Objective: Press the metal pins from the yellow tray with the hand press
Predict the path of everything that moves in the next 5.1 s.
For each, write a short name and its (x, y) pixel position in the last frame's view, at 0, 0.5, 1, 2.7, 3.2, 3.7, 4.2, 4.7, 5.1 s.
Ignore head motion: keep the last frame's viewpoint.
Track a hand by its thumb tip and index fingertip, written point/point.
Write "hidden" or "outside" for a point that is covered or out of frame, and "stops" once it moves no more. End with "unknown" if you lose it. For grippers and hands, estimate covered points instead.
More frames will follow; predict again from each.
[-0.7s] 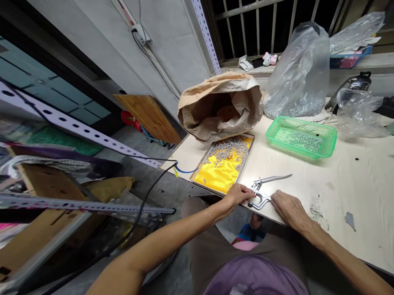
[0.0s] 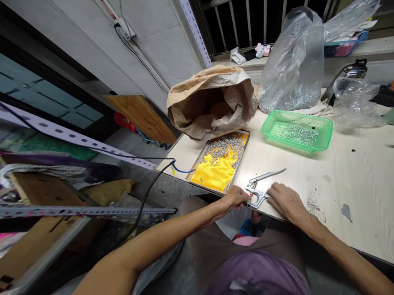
silver hand press pliers: (259, 192) (259, 192) (264, 191) (251, 194) (257, 190) (258, 189) (261, 188) (261, 189) (260, 191)
small metal pin: hidden hidden hidden hidden hidden (228, 168) (251, 189) (253, 190) (253, 196)
left hand: (252, 198)/(249, 202) (252, 198)/(248, 201) (263, 197)/(262, 187) (274, 206)/(275, 202) (212, 163)/(213, 167) (226, 172)/(229, 172) (250, 189)/(249, 191) (253, 193)/(251, 197) (253, 199)/(248, 202)
right hand: (269, 197)/(268, 193) (270, 200)/(267, 175) (271, 197)/(265, 182) (242, 184)/(244, 189) (295, 142)/(299, 140) (267, 195)/(265, 196) (271, 193)/(272, 197) (271, 192)/(272, 196) (270, 198)/(269, 179)

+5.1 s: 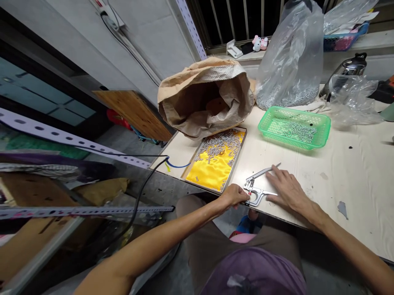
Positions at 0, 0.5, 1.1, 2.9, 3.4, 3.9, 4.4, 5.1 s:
silver hand press pliers: (257, 189) (257, 189) (267, 189) (248, 188) (252, 188) stops
left hand: (250, 197)/(244, 201) (250, 197)/(244, 201) (267, 196)/(272, 175) unknown
right hand: (267, 196)/(266, 177) (269, 196)/(265, 172) (272, 196)/(268, 179) (244, 166)/(243, 168) (283, 160)/(283, 159) (272, 190)/(272, 197) (273, 190)/(272, 195) (270, 195)/(268, 171)

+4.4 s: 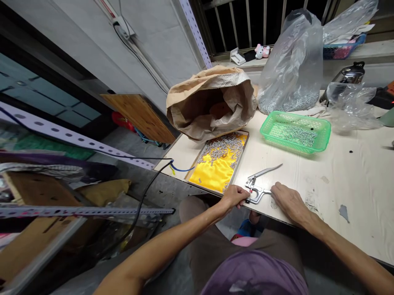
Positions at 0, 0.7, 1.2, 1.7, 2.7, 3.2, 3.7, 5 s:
silver hand press pliers: (258, 189) (256, 190) (269, 191) (271, 189) (250, 195) (254, 187) (256, 185) (259, 189)
small metal pin: hidden hidden hidden hidden hidden hidden (244, 184) (252, 196)
left hand: (249, 193)/(247, 199) (251, 197)/(247, 202) (268, 198)/(270, 184) (269, 193)/(267, 189) unknown
right hand: (274, 193)/(273, 197) (272, 198)/(270, 173) (272, 201)/(273, 185) (272, 192)/(273, 192) (238, 179)/(239, 183) (284, 146)/(286, 146) (268, 188)/(269, 194) (274, 192)/(272, 194)

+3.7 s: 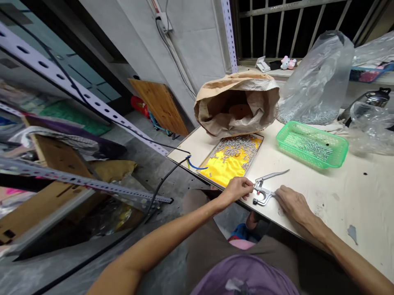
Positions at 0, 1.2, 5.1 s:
small metal pin: (254, 186) (261, 200) hidden
left hand: (251, 188)/(253, 188) (264, 202)/(259, 206) unknown

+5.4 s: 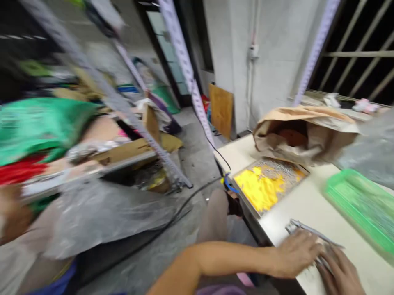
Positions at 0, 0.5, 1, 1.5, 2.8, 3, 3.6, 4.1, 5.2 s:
silver hand press pliers: (300, 230) (305, 245) (309, 249) (313, 239) (308, 235) (305, 230) (305, 230) (312, 236) (316, 238)
small metal pin: hidden hidden hidden hidden hidden hidden hidden (295, 223) (293, 232)
left hand: (317, 264)/(320, 254) (288, 237)/(281, 238) (288, 243)/(287, 244) (294, 219)/(292, 225) (260, 188)/(261, 191) (266, 191)/(266, 192) (264, 183)/(258, 185) (294, 224)/(293, 222) (293, 233)/(288, 235)

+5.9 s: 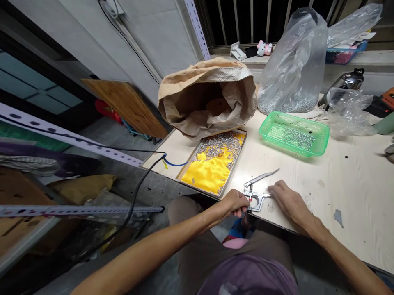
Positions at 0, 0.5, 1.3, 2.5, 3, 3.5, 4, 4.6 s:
silver hand press pliers: (257, 195) (258, 195) (268, 202) (263, 197) stops
right hand: (273, 190)/(269, 190) (268, 171)/(267, 174) (290, 189)/(283, 184) (278, 204)/(274, 205) (279, 207)/(270, 202) (276, 204)/(272, 205) (274, 202)/(271, 203) (272, 202)/(272, 183)

